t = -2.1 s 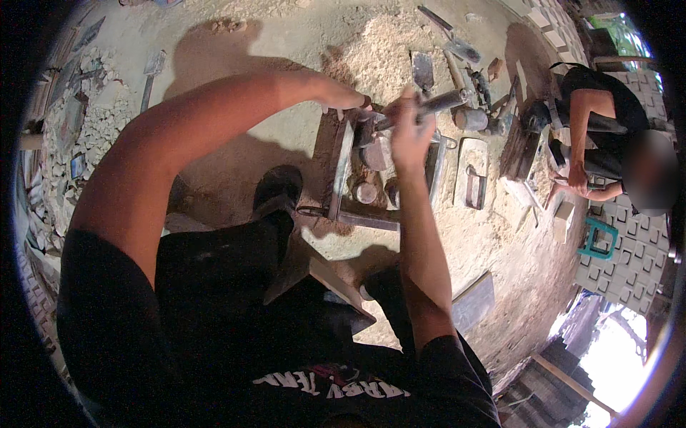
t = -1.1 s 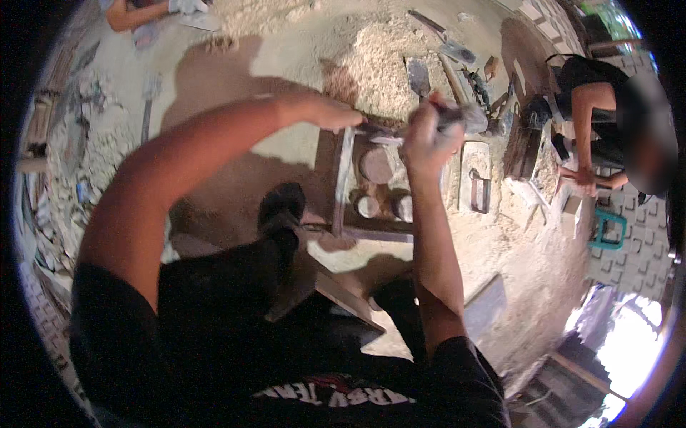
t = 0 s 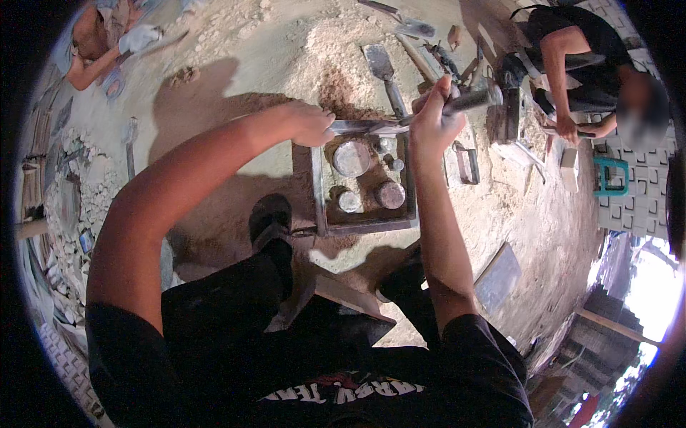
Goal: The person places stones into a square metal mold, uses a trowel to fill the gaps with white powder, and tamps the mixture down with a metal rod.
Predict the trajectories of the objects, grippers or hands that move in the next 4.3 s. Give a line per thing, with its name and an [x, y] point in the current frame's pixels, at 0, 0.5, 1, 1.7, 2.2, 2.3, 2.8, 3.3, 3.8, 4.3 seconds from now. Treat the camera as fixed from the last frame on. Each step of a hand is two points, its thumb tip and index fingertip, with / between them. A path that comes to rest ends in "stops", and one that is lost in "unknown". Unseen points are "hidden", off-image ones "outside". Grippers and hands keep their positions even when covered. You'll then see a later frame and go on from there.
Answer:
metal tamping rod with flat head: [437, 111] [415, 112] [380, 100] [426, 130] [426, 160] [430, 182] [426, 204] [401, 193] [382, 151] [379, 183]
left hand: [330, 136]/[329, 116] [334, 133]/[324, 123] [334, 118]/[327, 116] [344, 129]/[332, 116] [342, 141]/[331, 113] [344, 140]/[333, 112] [342, 142]/[334, 109] [346, 134]/[341, 111] [347, 130]/[340, 111] [346, 123]/[348, 112]
right hand: [439, 85]/[422, 103] [392, 86]/[385, 105] [359, 77]/[355, 101] [420, 124]/[413, 132] [413, 147]/[411, 154] [404, 156]/[405, 163] [411, 175]/[405, 190] [379, 173]/[376, 180] [352, 133]/[349, 152] [345, 186]/[345, 184]

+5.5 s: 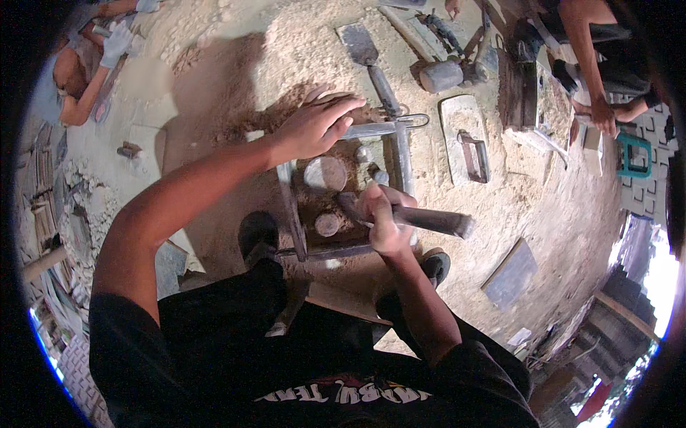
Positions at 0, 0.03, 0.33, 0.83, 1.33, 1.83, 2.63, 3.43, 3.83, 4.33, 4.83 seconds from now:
metal tamping rod with flat head: [401, 214] [403, 212] [453, 153] hidden hidden hidden hidden hidden hidden hidden hidden
left hand: [351, 121]/[363, 101] [353, 121]/[365, 104] [386, 125]/[391, 140] unknown
right hand: [373, 187]/[369, 214] [373, 183]/[369, 212] [450, 127]/[426, 160] unknown

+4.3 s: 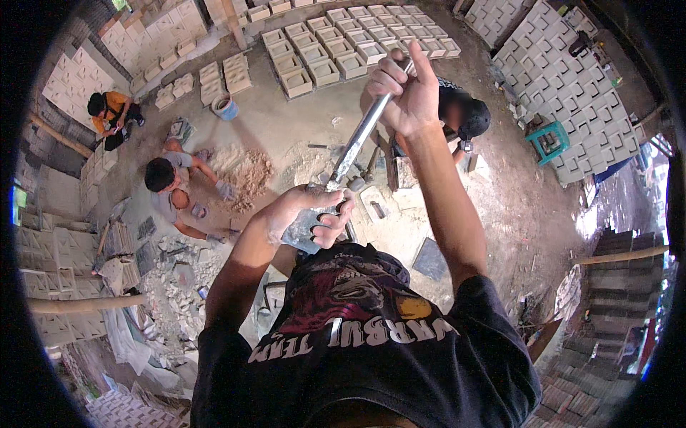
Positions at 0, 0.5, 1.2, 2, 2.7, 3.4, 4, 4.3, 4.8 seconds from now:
metal tamping rod with flat head: [357, 143] [331, 179] [306, 170] [351, 205] [344, 227] [339, 223] [346, 217] [340, 224] [344, 233]
left hand: [336, 193]/[343, 212] [331, 231]/[331, 230] [301, 225]/[304, 225] [309, 220]/[294, 205] [333, 220]/[329, 215] [329, 209]/[324, 202] [333, 209]/[328, 204] stops
right hand: [422, 45]/[403, 58] [363, 79]/[368, 98] [350, 62]/[339, 75] [349, 192]/[349, 202] [344, 216]/[344, 226] [337, 212]/[337, 220] [341, 211]/[340, 213] [335, 218]/[335, 222] [343, 224]/[344, 232]

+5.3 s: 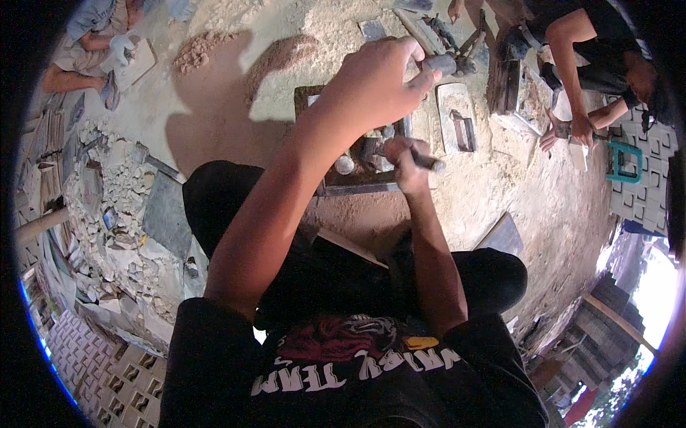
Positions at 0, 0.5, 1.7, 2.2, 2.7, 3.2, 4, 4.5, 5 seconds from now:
metal tamping rod with flat head: [403, 156] [387, 158] [341, 134] [348, 124] [352, 131] [384, 133] [378, 135] [377, 132] [386, 133]
left hand: [431, 80]/[411, 60] [431, 72]/[409, 55] [391, 29]/[377, 20] [369, 28]/[354, 22] [390, 49]/[375, 39] [399, 55]/[385, 47] [404, 60]/[389, 52] stops
right hand: [396, 142]/[391, 152] [373, 155]/[372, 155] [320, 129]/[322, 134] [327, 115]/[328, 124] [332, 131]/[331, 130] [365, 129]/[362, 131] [360, 129]/[363, 141] [368, 120]/[361, 128] [371, 119]/[365, 127]

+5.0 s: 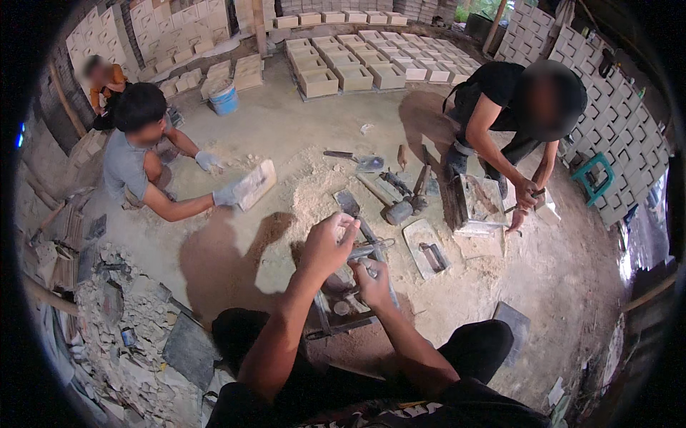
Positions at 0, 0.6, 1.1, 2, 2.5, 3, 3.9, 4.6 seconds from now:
metal tamping rod with flat head: [364, 274] [363, 279] [365, 274] [369, 287] [377, 303] [378, 304] [364, 299] [376, 297]
left hand: [358, 225]/[350, 220] [355, 221]/[346, 220] [345, 216]/[334, 215] [364, 217]/[353, 215] [380, 222]/[369, 218] [382, 229]/[370, 224] [371, 224]/[360, 220] [377, 223]/[366, 217]
right hand: [351, 267]/[350, 273] [350, 269]/[355, 281] [354, 258]/[355, 271] [366, 260]/[363, 280] [373, 283]/[373, 301] [364, 294]/[366, 303] [356, 289]/[358, 301] [368, 278]/[369, 298]

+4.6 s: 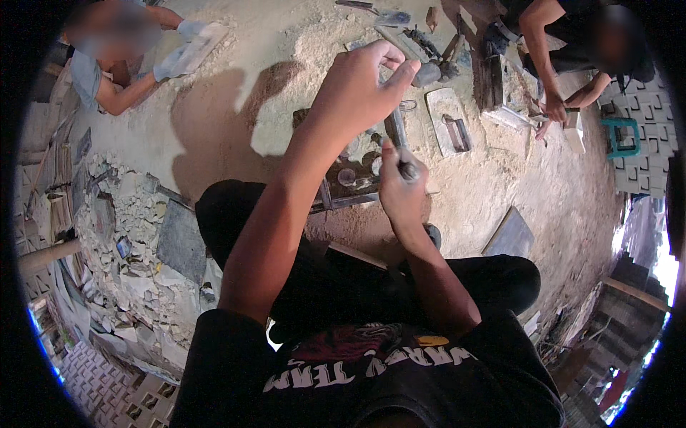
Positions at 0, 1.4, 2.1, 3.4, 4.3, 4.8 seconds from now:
metal tamping rod with flat head: [397, 170] [373, 166] [333, 127] [357, 88] [400, 99] [417, 115]
left hand: [418, 68]/[400, 60] [393, 54]/[373, 48] [357, 39]/[339, 36] [277, 27]/[281, 29] [356, 85]/[357, 96] [376, 109]/[367, 113]
right hand: [389, 144]/[388, 170] [348, 153]/[349, 168] [324, 101]/[330, 96] [346, 80]/[355, 72] [397, 81]/[408, 79] [418, 95]/[428, 86]

